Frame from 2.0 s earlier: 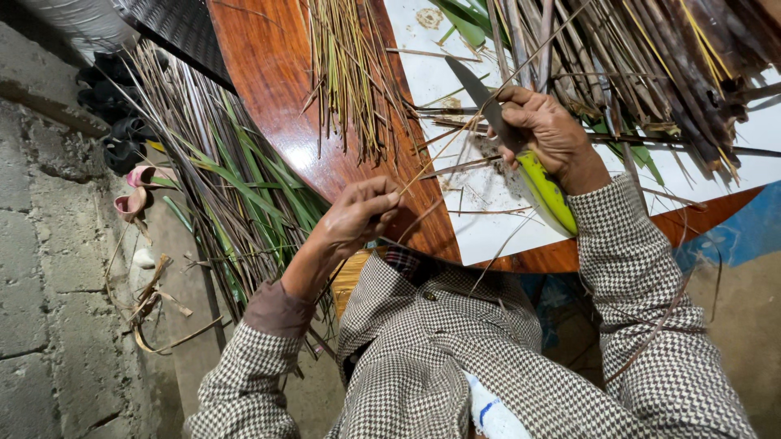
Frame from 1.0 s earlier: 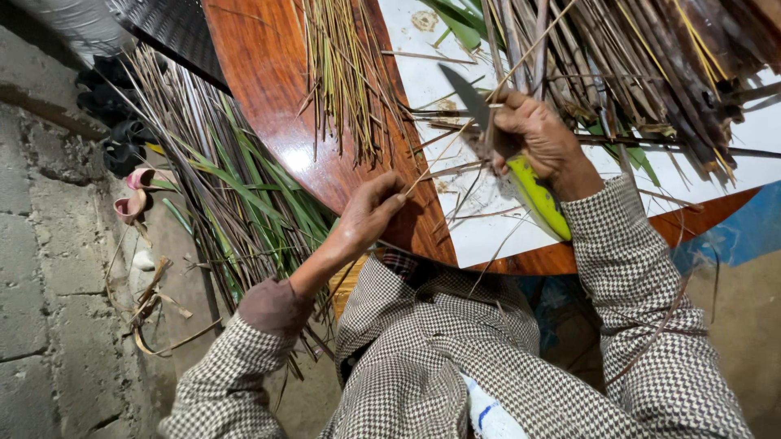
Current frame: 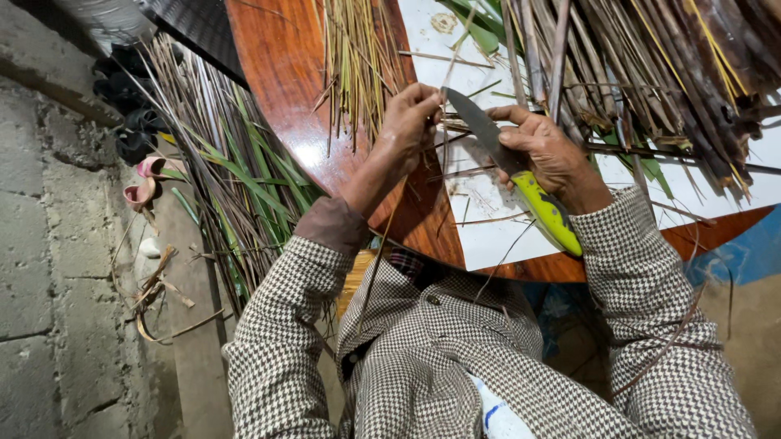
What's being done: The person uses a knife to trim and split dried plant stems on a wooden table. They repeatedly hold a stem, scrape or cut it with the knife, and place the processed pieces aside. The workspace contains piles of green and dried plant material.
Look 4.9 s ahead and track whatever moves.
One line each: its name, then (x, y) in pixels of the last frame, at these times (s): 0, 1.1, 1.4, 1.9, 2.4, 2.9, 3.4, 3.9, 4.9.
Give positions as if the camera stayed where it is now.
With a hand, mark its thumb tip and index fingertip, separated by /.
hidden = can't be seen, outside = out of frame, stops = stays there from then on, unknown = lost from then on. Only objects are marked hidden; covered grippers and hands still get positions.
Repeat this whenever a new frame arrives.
knife with lime-green handle: (512, 167) (514, 168) (513, 169) (515, 167) (523, 161) (530, 153) (541, 146) (533, 153) (524, 168)
thin dried plant stem: (441, 104) (440, 99) (453, 103) (487, 125) (496, 121) (500, 118) (499, 123) (491, 122) (482, 151)
left hand: (435, 95)/(438, 97) (439, 95)/(439, 95) (444, 103)/(445, 103) (475, 131)/(476, 133) (473, 147)/(478, 148) (443, 176)/(450, 178) (412, 206)/(411, 217) (441, 181)/(444, 185) (480, 146)/(484, 148)
right hand: (498, 137)/(487, 117) (504, 138)/(495, 123) (502, 141)/(493, 124) (501, 137)/(486, 110) (510, 131)/(498, 112) (519, 125)/(511, 112) (532, 112)/(527, 101) (527, 119)/(520, 104) (513, 138)/(501, 120)

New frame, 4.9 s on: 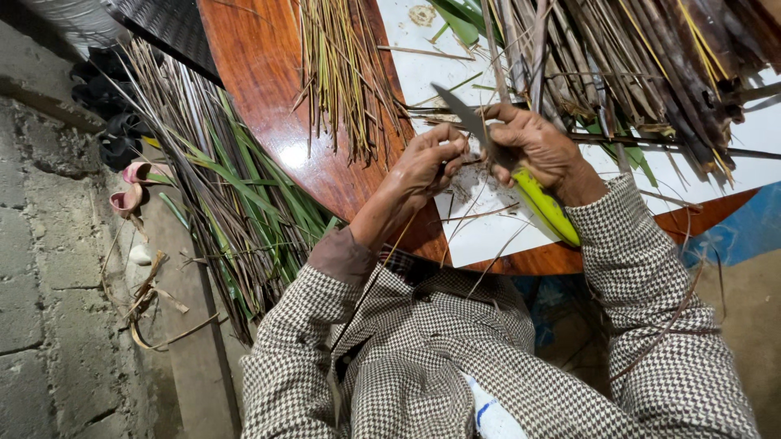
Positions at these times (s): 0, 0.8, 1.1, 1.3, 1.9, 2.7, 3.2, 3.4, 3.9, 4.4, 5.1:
knife with lime-green handle: (508, 162) (514, 156) (517, 153) (519, 148) (528, 142) (504, 167) (507, 165) (508, 165) (518, 156) (508, 166) (511, 161)
thin dried plant stem: (465, 146) (470, 134) (467, 135) (466, 137) (470, 127) (463, 136) (430, 110) (409, 88) (421, 95) (431, 97) (474, 128)
left hand: (463, 140)/(467, 142) (427, 187)/(430, 190) (413, 203)/(415, 207) (399, 217)/(402, 219) (376, 222)/(379, 235) (455, 139)/(460, 141) (426, 107)/(425, 107) (410, 89)/(403, 94) (420, 98)/(413, 100) (429, 98)/(424, 102) (469, 128)/(465, 127)
right hand: (495, 131)/(482, 114) (497, 126)/(485, 112) (503, 122)/(492, 108) (506, 118)/(495, 105) (520, 110)/(509, 89) (487, 142)/(474, 121) (491, 140)/(475, 118) (491, 136)/(479, 115) (503, 126)/(496, 103) (490, 140)/(479, 118) (497, 131)/(487, 89)

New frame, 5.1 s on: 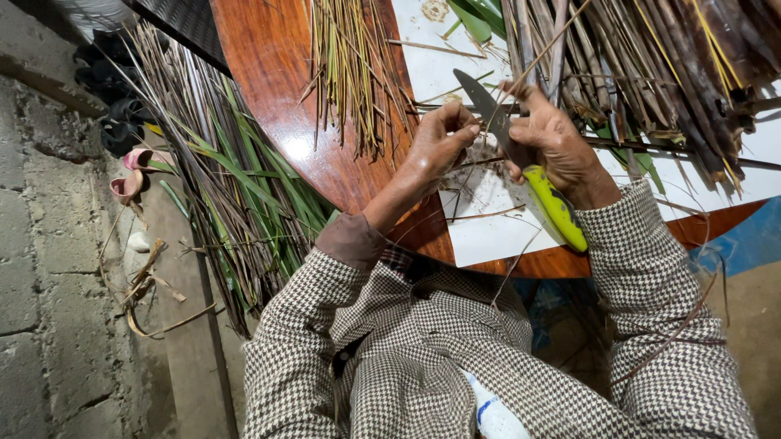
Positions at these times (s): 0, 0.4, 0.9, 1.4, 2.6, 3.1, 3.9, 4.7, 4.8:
knife with lime-green handle: (521, 160) (517, 164) (520, 163) (524, 162) (537, 149) (522, 161) (519, 166) stops
thin dried plant stem: (484, 126) (482, 126) (481, 126) (484, 126) (451, 151) (440, 97) (446, 95) (480, 129) (481, 131)
left hand: (480, 126)/(475, 125) (478, 121)/(474, 122) (478, 129)/(475, 135) (475, 134)/(474, 141) (438, 161)/(438, 172) (437, 98)/(439, 104) (442, 91)/(443, 96) (484, 128)/(491, 120) (482, 134)/(488, 122)
right hand: (509, 130)/(500, 86) (505, 138)/(498, 104) (507, 133)/(494, 100) (511, 135)/(499, 113) (528, 117)/(515, 88) (512, 136)/(499, 108) (509, 140)/(496, 115) (512, 147)/(492, 115) (509, 146)/(489, 116)

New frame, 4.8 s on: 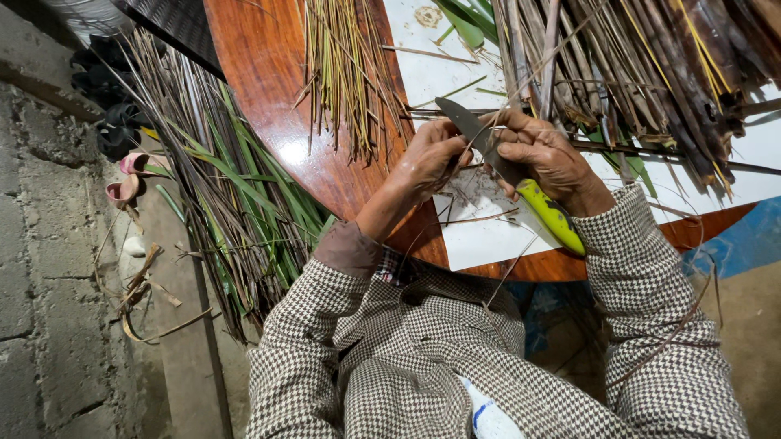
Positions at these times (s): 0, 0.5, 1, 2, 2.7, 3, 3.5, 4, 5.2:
thin dried plant stem: (473, 137) (479, 139) (482, 138) (475, 134) (480, 135) (481, 135) (447, 114) (438, 103) (460, 118)
left hand: (474, 140)/(480, 127) (469, 147)/(475, 133) (459, 161)/(461, 166) (430, 184)/(431, 193) (480, 137)/(487, 124) (477, 137)/(485, 120) (446, 114)/(446, 114) (437, 102)/(436, 105) (458, 116)/(463, 111)
right hand: (500, 151)/(481, 122) (499, 147)/(488, 132) (501, 145)/(489, 132) (506, 134)/(496, 121) (505, 140)/(494, 122) (505, 140)/(492, 123) (499, 144)/(481, 120) (507, 139)/(496, 119) (508, 142)/(491, 111)

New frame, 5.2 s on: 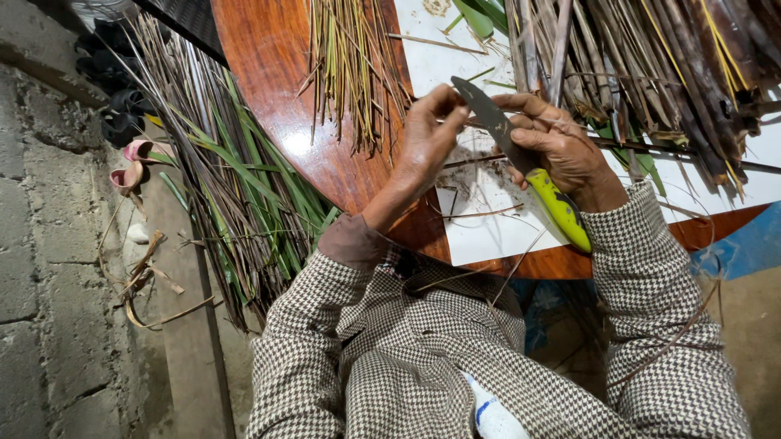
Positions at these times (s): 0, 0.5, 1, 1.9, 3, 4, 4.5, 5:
thin dried plant stem: (466, 110) (449, 89) (447, 87) (458, 106) (476, 133) (485, 134) (493, 136) (486, 140)
left hand: (464, 108)/(469, 103) (447, 89)/(446, 97) (444, 85)/(444, 95) (454, 108)/(459, 105) (478, 138)/(489, 116) (488, 135)/(492, 126) (486, 146)/(488, 146) (453, 182)/(454, 184)
right hand: (514, 135)/(498, 103) (511, 131)/(495, 96) (507, 136)/(491, 105) (508, 143)/(488, 104) (507, 147)/(492, 119) (509, 143)/(499, 114) (520, 134)/(509, 114) (522, 129)/(510, 109)

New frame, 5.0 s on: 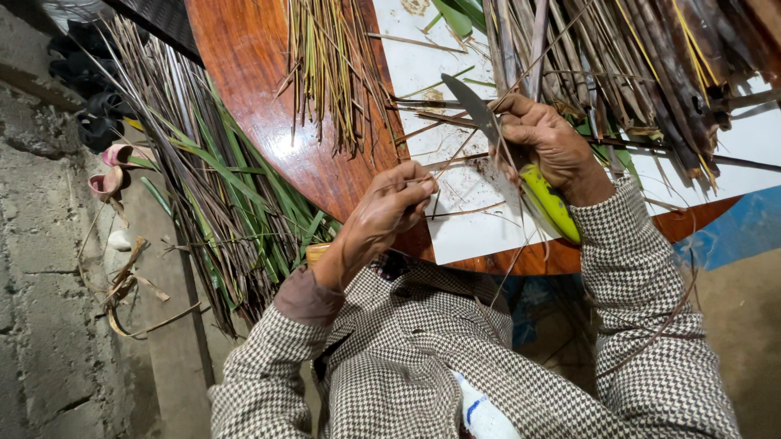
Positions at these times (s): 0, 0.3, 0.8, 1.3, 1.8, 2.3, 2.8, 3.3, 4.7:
knife with lime-green handle: (515, 157) (511, 159) (503, 167) (504, 169) (506, 168) (513, 164) stops
thin dried plant stem: (466, 140) (433, 155) (424, 92) (432, 96) (468, 132) (477, 128) (477, 130) (480, 125) (410, 66)
left hand: (434, 183)/(436, 185) (429, 157)/(430, 161) (426, 92)/(425, 98) (434, 100)/(435, 103) (468, 140)/(479, 130) (462, 147)/(465, 145) (436, 180)/(436, 185) (432, 184)/(431, 187) (410, 67)/(407, 75)
right hand: (501, 129)/(489, 109) (497, 132)/(485, 103) (492, 143)/(477, 116) (493, 146)/(478, 118) (492, 144)/(472, 114) (497, 141)/(482, 119) (500, 136)/(488, 117) (502, 131)/(490, 110) (499, 131)/(490, 65)

